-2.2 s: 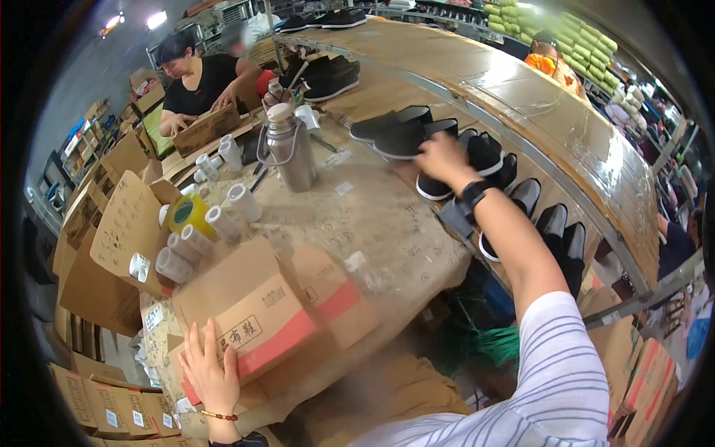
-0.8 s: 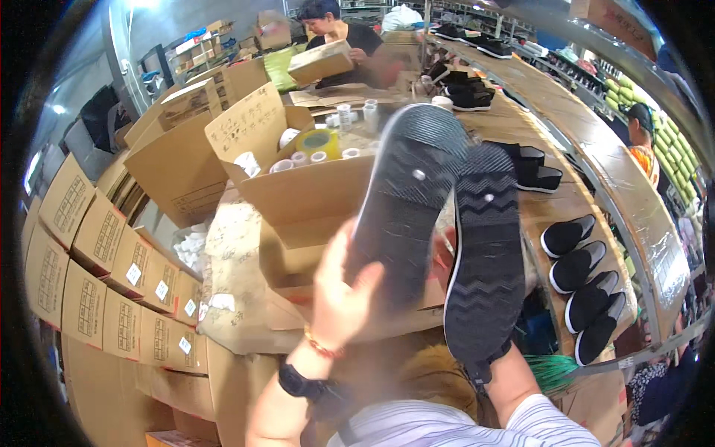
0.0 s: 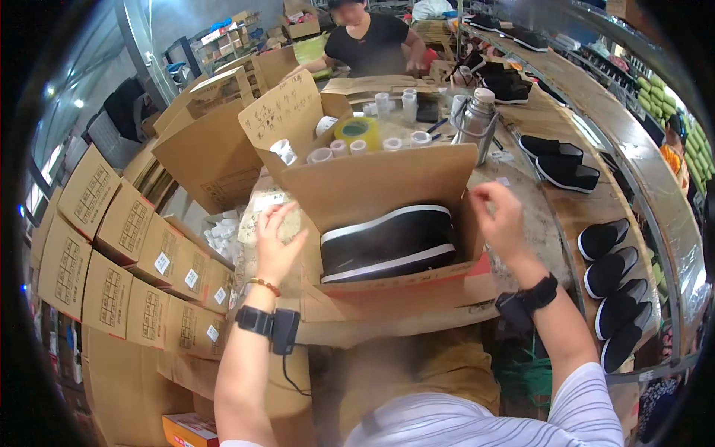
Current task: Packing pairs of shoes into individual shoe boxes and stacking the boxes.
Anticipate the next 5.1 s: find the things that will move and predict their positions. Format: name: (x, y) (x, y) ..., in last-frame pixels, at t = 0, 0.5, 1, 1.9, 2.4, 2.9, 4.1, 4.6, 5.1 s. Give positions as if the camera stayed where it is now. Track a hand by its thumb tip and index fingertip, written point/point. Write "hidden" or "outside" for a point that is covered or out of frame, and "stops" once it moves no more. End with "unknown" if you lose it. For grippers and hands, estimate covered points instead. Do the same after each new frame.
brown shoe box with red stripe: (385, 223) (393, 228) (386, 250) (396, 278) (254, 408) hidden hidden hidden hidden
brown shoe box with red stripe: (475, 288) (475, 288) (475, 288) (475, 288) (475, 288) (475, 288) (475, 288) (396, 256) (418, 272)
left hand: (310, 234)/(302, 212) (347, 242)/(299, 198) (345, 269)/(349, 232) (350, 291)/(321, 255) outside/(227, 422) unknown
right hand: (467, 205)/(467, 197) (466, 215)/(473, 192) (459, 258)/(441, 203) (489, 282)/(480, 258) (362, 387)/(329, 337) (308, 394)/(277, 353) (439, 314)/(441, 281) (464, 300)/(483, 266) (524, 240)/(526, 216)

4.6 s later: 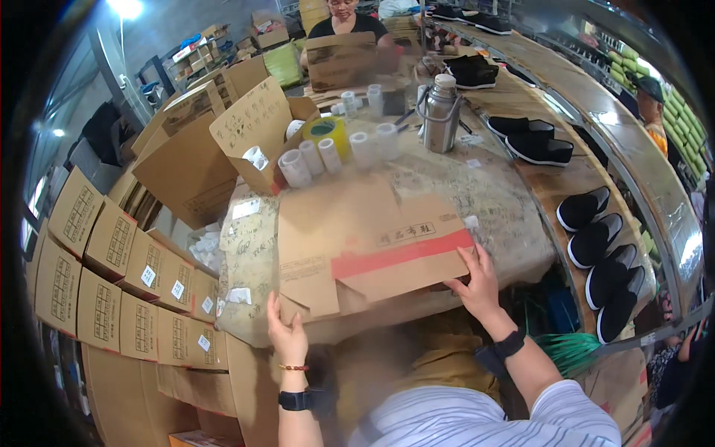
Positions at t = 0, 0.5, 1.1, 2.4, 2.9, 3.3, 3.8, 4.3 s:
brown shoe box with red stripe: (369, 246) (379, 254) (376, 231) (374, 233) (373, 232) (347, 234) stops
black slip-on shoe: hidden hidden (555, 168) (542, 172) (518, 204) (463, 236) (380, 256) (350, 274)
black slip-on shoe: hidden hidden (583, 180) (583, 174) (568, 193) (538, 220) (477, 246) (331, 218)
left hand: (297, 314)/(269, 294) (267, 271)/(263, 229) (331, 252)/(295, 203) (345, 255)/(333, 226) (346, 254)/(343, 230) (407, 282)/(403, 253) (356, 274)/(363, 256) (281, 255)/(276, 237)
right hand: (444, 284)/(460, 249) (493, 213)/(490, 188) (440, 197)/(434, 189) (555, 165)/(564, 164) (560, 195)/(540, 182) (516, 238)/(496, 231) (476, 245)/(459, 240) (387, 222)/(394, 215)

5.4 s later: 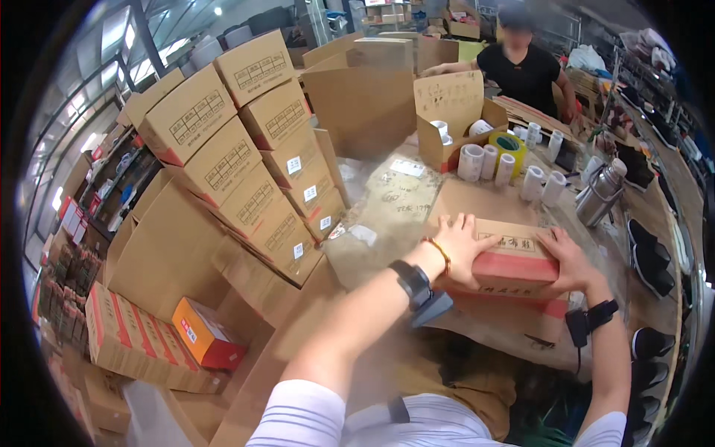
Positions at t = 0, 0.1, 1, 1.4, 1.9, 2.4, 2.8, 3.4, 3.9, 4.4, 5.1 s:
brown shoe box with red stripe: (508, 255) (507, 256) (281, 97) (163, 55) (167, 58) (175, 60) stops
brown shoe box with red stripe: (514, 315) (514, 315) (514, 315) (514, 315) (514, 315) (498, 261) (516, 262) (545, 254) (542, 252) (555, 251) (515, 232)
left hand: (472, 288)/(495, 235) (474, 288)/(495, 236) (333, 212)/(236, 173) (126, 50)/(139, 52) (153, 64)/(113, 81) (406, 273)/(401, 252) (414, 278)/(411, 245) (444, 191)/(460, 192) (471, 240)/(464, 188) (476, 233)/(478, 186) (474, 258)/(471, 224)
right hand: (543, 293)/(540, 235) (542, 290)/(541, 233) (526, 274)/(505, 223) (536, 278)/(534, 263) (550, 293)/(552, 281) (531, 329)/(552, 308) (536, 326)/(567, 300) (543, 266)/(545, 245) (582, 248)/(601, 232) (567, 259)/(580, 238) (654, 260)/(663, 260)

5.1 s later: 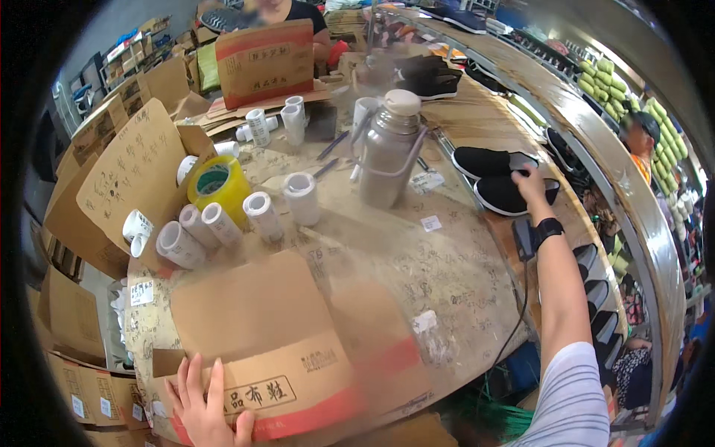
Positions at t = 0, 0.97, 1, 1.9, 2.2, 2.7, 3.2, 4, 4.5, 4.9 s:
brown shoe box with red stripe: (263, 352) (216, 407) (214, 406) outside outside outside (239, 436) hidden hidden hidden
black slip-on shoe: (492, 162) (466, 388) (460, 395) (288, 413) (266, 414) hidden hidden hidden hidden hidden
black slip-on shoe: (512, 194) (566, 365) (561, 373) (226, 367) (236, 385) hidden hidden hidden hidden hidden
left hand: (245, 414)/(212, 368) (267, 429)/(255, 418) (272, 429)/(261, 417) (267, 432)/(271, 425) (175, 394)/(134, 373) (180, 398)/(180, 386) (253, 427)/(203, 364) unknown
right hand: (510, 172)/(521, 163) (547, 326)/(504, 302) (542, 333)/(497, 310) (299, 395)/(303, 396) (350, 285)/(352, 275) (339, 292)/(339, 243) (322, 395)/(262, 344) outside/(241, 362) (343, 337)/(336, 306) (341, 357)/(338, 337)

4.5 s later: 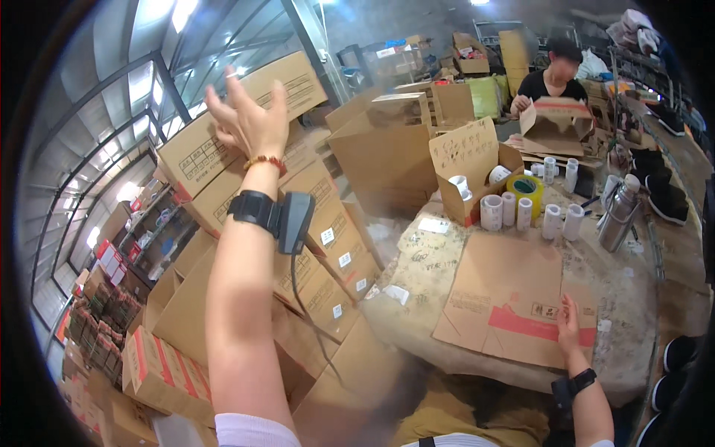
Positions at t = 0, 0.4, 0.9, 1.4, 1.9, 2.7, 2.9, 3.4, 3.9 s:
brown shoe box with red stripe: (281, 89) (274, 101) (270, 112) stops
brown shoe box with red stripe: (514, 299) (514, 299) (514, 299) (526, 308) (530, 308) (544, 285) (541, 288) (551, 304) (543, 310)
left hand: (268, 89)/(217, 90) (278, 136)/(274, 87) (443, 308)/(438, 278) (447, 331)/(441, 304) (458, 299)/(447, 262) (504, 287)/(488, 238) (502, 279)/(492, 243) (494, 278)/(492, 246) (511, 301)/(512, 276)
right hand: (561, 311)/(565, 293) (551, 324)/(556, 313) (554, 326)/(559, 314) (556, 374)/(582, 346) (601, 342)/(613, 314) (605, 266)/(608, 257) (604, 277)/(616, 257) (587, 293)/(601, 273) unknown

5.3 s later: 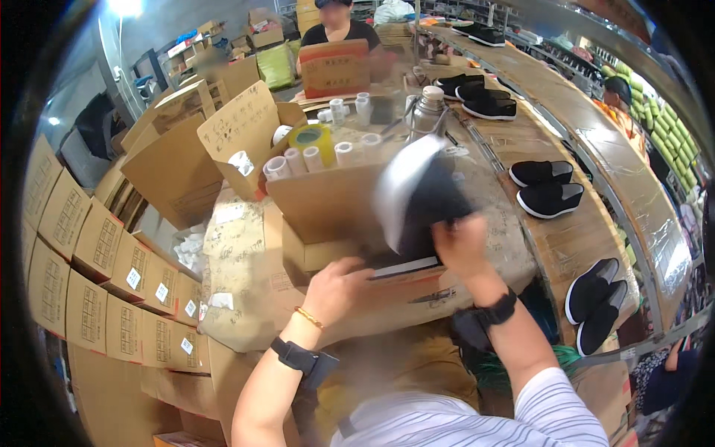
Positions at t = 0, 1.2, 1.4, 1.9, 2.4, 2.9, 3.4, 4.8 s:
brown shoe box with red stripe: (341, 229) (359, 226) (359, 232) (371, 252) (376, 270) (226, 170) hidden hidden
brown shoe box with red stripe: (402, 299) (402, 299) (402, 299) (402, 299) (402, 299) (402, 299) (402, 299) (356, 262)
black slip-on shoe: (397, 266) (371, 275) (371, 275) hidden hidden hidden hidden hidden
black slip-on shoe: (422, 199) (369, 242) (369, 242) hidden hidden hidden hidden hidden
left hand: (358, 286)/(367, 273) (318, 253)/(296, 210) (318, 249)/(288, 219) (337, 287)/(344, 234) (346, 316)/(352, 270) (310, 280)/(251, 233) unknown
right hand: (440, 224)/(439, 221) (424, 238)/(431, 203) (429, 235)/(441, 203) (420, 282)/(395, 229) (447, 248)/(442, 227) (379, 251)/(357, 227) (381, 257)/(379, 232) (429, 305)/(445, 272)

